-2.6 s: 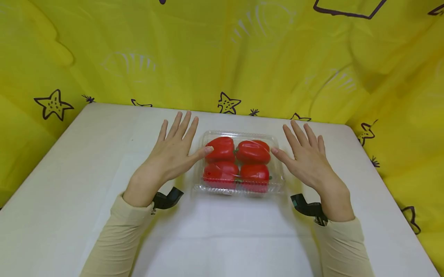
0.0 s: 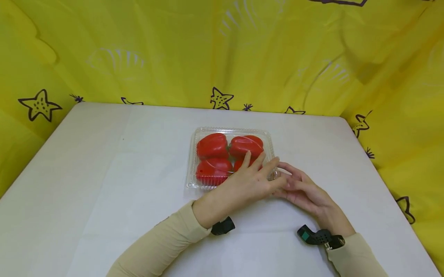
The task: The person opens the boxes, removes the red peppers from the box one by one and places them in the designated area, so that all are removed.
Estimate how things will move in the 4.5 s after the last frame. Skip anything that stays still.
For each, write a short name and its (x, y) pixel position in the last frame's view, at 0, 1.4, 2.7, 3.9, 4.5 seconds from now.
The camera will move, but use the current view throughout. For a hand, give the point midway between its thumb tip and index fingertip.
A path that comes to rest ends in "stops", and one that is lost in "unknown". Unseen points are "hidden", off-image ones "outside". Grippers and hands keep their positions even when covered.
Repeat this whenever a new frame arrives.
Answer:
left hand: (282, 185) (279, 181) (274, 183) (220, 176) (210, 164)
right hand: (282, 174) (281, 172) (277, 153) stops

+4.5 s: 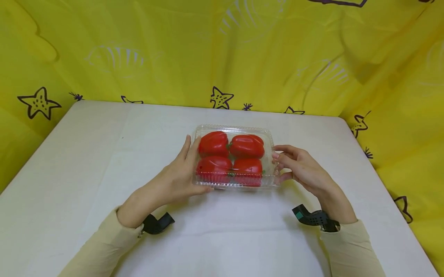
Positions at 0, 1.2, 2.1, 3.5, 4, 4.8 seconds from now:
red bell pepper: (247, 146) (250, 144) (250, 147) (250, 152) (251, 156) (251, 161)
red bell pepper: (248, 172) (251, 169) (251, 172) (251, 178) (251, 184) (253, 189)
left hand: (210, 163) (208, 154) (200, 159) (206, 172) (205, 178) (205, 185)
right hand: (276, 153) (278, 154) (281, 151) (293, 121) (287, 118) (277, 134)

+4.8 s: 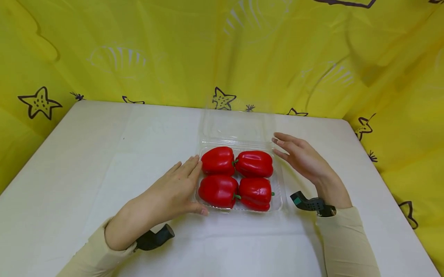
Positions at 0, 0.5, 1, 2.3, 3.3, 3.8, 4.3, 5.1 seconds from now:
red bell pepper: (254, 164) (255, 162) (255, 161) (253, 159) (253, 159) (254, 158) (254, 159) (263, 148)
left hand: (207, 188) (209, 185) (211, 176) unknown
right hand: (280, 137) (279, 136) (284, 132) (254, 159) (252, 159) (255, 157) (252, 158) (264, 142)

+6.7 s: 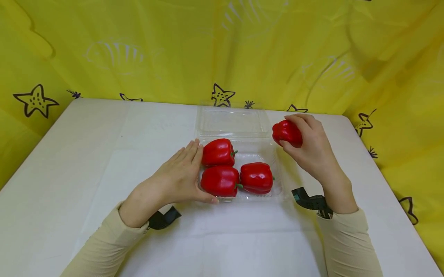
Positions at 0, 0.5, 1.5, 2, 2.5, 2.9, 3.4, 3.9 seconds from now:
red bell pepper: (288, 135) (293, 136) (294, 144) (296, 144) stops
right hand: (288, 132) (293, 134) (291, 141) (293, 143) (291, 144) (291, 139) (279, 140) (264, 151)

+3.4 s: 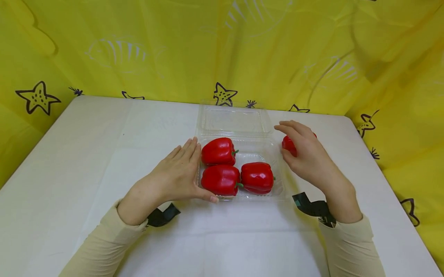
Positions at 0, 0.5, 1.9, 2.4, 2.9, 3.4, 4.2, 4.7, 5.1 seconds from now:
red bell pepper: (257, 177) (257, 177) (255, 174) (259, 169) (266, 157) (280, 148) (309, 139) (321, 134) (331, 134)
right hand: (282, 140) (266, 150) (249, 176) (254, 170) (261, 159) (277, 148) (307, 137) (319, 132) (331, 131)

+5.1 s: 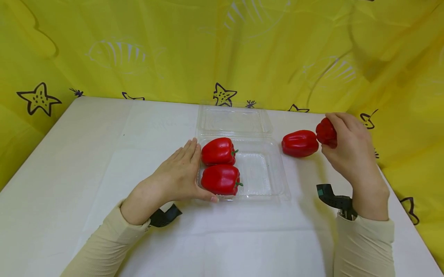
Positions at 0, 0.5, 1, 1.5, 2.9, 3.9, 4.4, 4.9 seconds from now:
red bell pepper: (330, 133) (335, 135) (334, 140) (332, 147) stops
right hand: (330, 130) (335, 133) (334, 140) (328, 145) (326, 132) (279, 139) (258, 151) (230, 173)

